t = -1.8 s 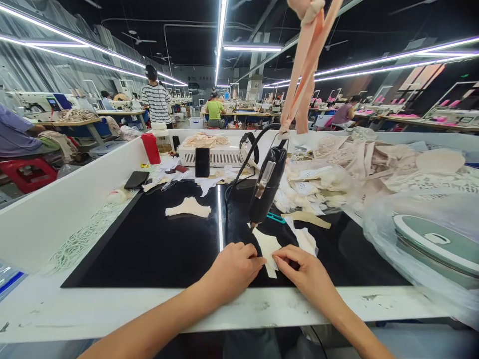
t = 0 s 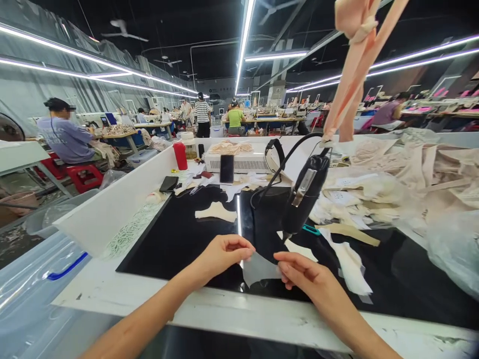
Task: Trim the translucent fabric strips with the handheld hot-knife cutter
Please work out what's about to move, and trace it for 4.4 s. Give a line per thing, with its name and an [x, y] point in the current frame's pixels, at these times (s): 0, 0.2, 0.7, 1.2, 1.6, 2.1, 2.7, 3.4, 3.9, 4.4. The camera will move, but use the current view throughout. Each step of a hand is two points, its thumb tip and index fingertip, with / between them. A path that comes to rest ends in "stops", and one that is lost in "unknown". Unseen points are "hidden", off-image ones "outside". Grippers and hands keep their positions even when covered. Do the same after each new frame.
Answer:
translucent fabric strip: [259, 269] [248, 265] [237, 263] [231, 265] [237, 256] stops
translucent fabric strip: hidden hidden hidden hidden hidden [346, 263] [339, 248] [355, 248] [249, 270] [241, 266]
left hand: [257, 251]/[254, 254] [244, 250]/[240, 254] [226, 248]/[221, 251] [229, 245]/[222, 249] [226, 235]/[225, 235] [224, 236]/[221, 236] [224, 237]/[222, 237] [228, 239]/[230, 240] [258, 276]/[248, 279] [234, 255]/[223, 268]

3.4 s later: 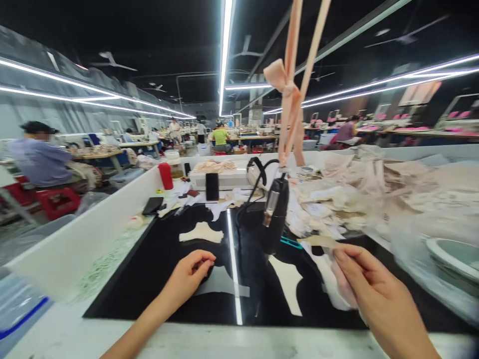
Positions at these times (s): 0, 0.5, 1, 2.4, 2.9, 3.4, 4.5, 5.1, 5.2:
translucent fabric strip: [329, 261] [232, 298] [225, 295] [224, 288] [227, 293] [216, 301] [224, 306] [223, 281] [222, 281]
left hand: [213, 263]/[216, 264] [240, 305]/[233, 309] [216, 283]/[206, 299] [205, 286]/[199, 293] [202, 288]/[197, 291] [213, 301]/[207, 303] [233, 295]/[227, 305] [216, 277]/[216, 276] [214, 278]/[213, 277]

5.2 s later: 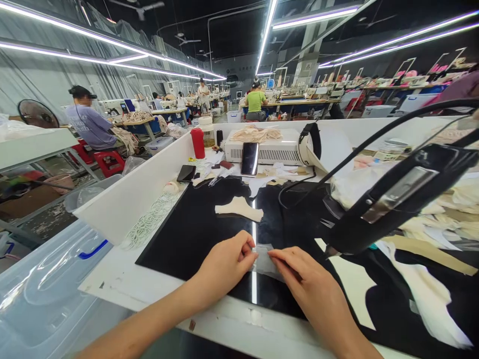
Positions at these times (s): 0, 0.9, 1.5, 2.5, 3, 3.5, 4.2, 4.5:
black handheld hot-knife cutter: [393, 201] [393, 201] [393, 201] [393, 201] [393, 201] [368, 209] [337, 198] [337, 197]
translucent fabric strip: [263, 260] [259, 258] [261, 258] [269, 251] [269, 268] [274, 272] [275, 263] [275, 261]
translucent fabric strip: [263, 261] [261, 263] [261, 263] [265, 257] [274, 272] [278, 277] stops
left hand: [254, 256]/[253, 255] [251, 259]/[249, 264] [252, 256]/[249, 262] [271, 272]/[268, 264] [282, 290]/[268, 278] stops

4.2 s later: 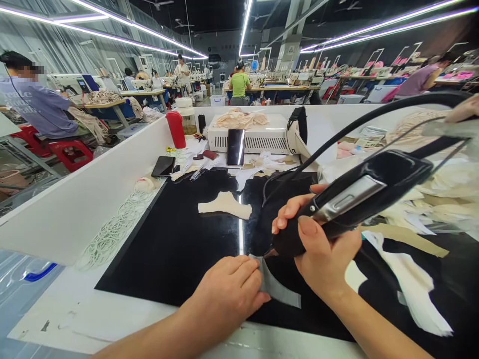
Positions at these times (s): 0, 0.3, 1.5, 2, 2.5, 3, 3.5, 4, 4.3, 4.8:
black handheld hot-knife cutter: [350, 201] [351, 200] [332, 197] [351, 197] [445, 231] [438, 236] [431, 235] [436, 229] [428, 231] [448, 241]
translucent fabric strip: [269, 280] [270, 279] [269, 280] [271, 281] [265, 275] [264, 273] [265, 268] stops
translucent fabric strip: [269, 280] [270, 279] [269, 280] [271, 281] [265, 275] [264, 273] [265, 268] stops
left hand: [272, 296]/[261, 279] [274, 299]/[261, 280] [272, 295]/[263, 278] [275, 306]/[266, 278] [274, 305]/[269, 279] [272, 304]/[270, 276] [300, 326]/[294, 290] stops
right hand: [295, 214]/[313, 192] [298, 214]/[316, 193] [283, 206]/[299, 189] [294, 207]/[311, 189] [371, 252]/[379, 218] [367, 251]/[381, 219] [370, 251]/[385, 218] [371, 243]/[388, 213] [364, 242]/[382, 215] [380, 254]/[394, 224]

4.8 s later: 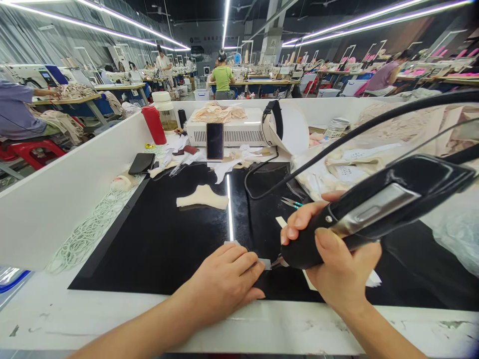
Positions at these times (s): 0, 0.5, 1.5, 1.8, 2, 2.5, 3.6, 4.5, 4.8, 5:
black handheld hot-knife cutter: [372, 211] [362, 210] [235, 214] [231, 223] [231, 223] [269, 200] [259, 201] [245, 226] [266, 214] [284, 205]
translucent fabric strip: [240, 253] [235, 260] [223, 271] [218, 273] [218, 274] [234, 263] [239, 264] [235, 267] [235, 261] [231, 263]
translucent fabric strip: [240, 253] [235, 260] [223, 271] [218, 273] [218, 274] [234, 263] [239, 264] [235, 267] [235, 261] [231, 263]
left hand: [267, 296]/[266, 268] [224, 282]/[229, 257] [196, 265]/[203, 261] [196, 264]/[204, 262] [197, 265]/[206, 261] [214, 266]/[222, 261] [226, 299]/[239, 249] [227, 301]/[240, 247] [223, 288]/[227, 271] [217, 272]/[213, 273]
right hand: [312, 224]/[326, 200] [311, 223]/[321, 195] [199, 231]/[218, 203] [199, 239]/[221, 205] [200, 241]/[220, 210] [237, 208]/[264, 171] [230, 210]/[255, 183] [214, 237]/[236, 202] [239, 217]/[264, 185] [256, 204]/[280, 176]

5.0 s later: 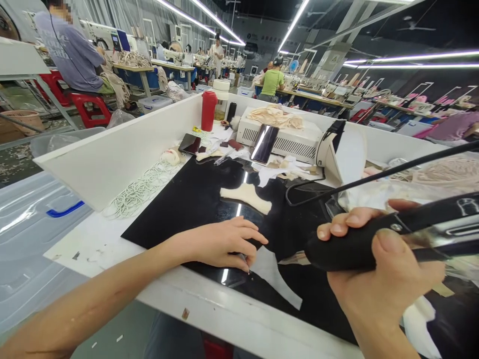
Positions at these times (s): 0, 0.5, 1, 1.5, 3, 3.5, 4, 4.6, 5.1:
black handheld hot-knife cutter: [404, 236] [414, 223] [407, 229] [410, 243] [444, 248] [432, 245] [439, 256] [434, 259] [429, 273]
translucent fabric strip: [267, 267] [259, 260] [258, 269] [258, 271] [272, 260] [269, 260] [272, 262] stops
translucent fabric strip: [267, 267] [259, 260] [258, 269] [258, 271] [272, 260] [269, 260] [272, 262] stops
left hand: [250, 270]/[245, 270] [265, 267]/[271, 248] [262, 302]/[275, 257] [262, 303]/[275, 258] [262, 268]/[265, 274] [260, 269]/[265, 274] [258, 293]/[273, 275] [259, 296]/[276, 279] [258, 297]/[276, 278]
right hand: [365, 224]/[393, 202] [344, 220]/[371, 203] [337, 226]/[363, 209] [350, 242]/[371, 218] [384, 237]/[420, 220] [351, 239]/[378, 220] [361, 254]/[384, 229] [355, 252]/[378, 227] [352, 268]/[373, 238]

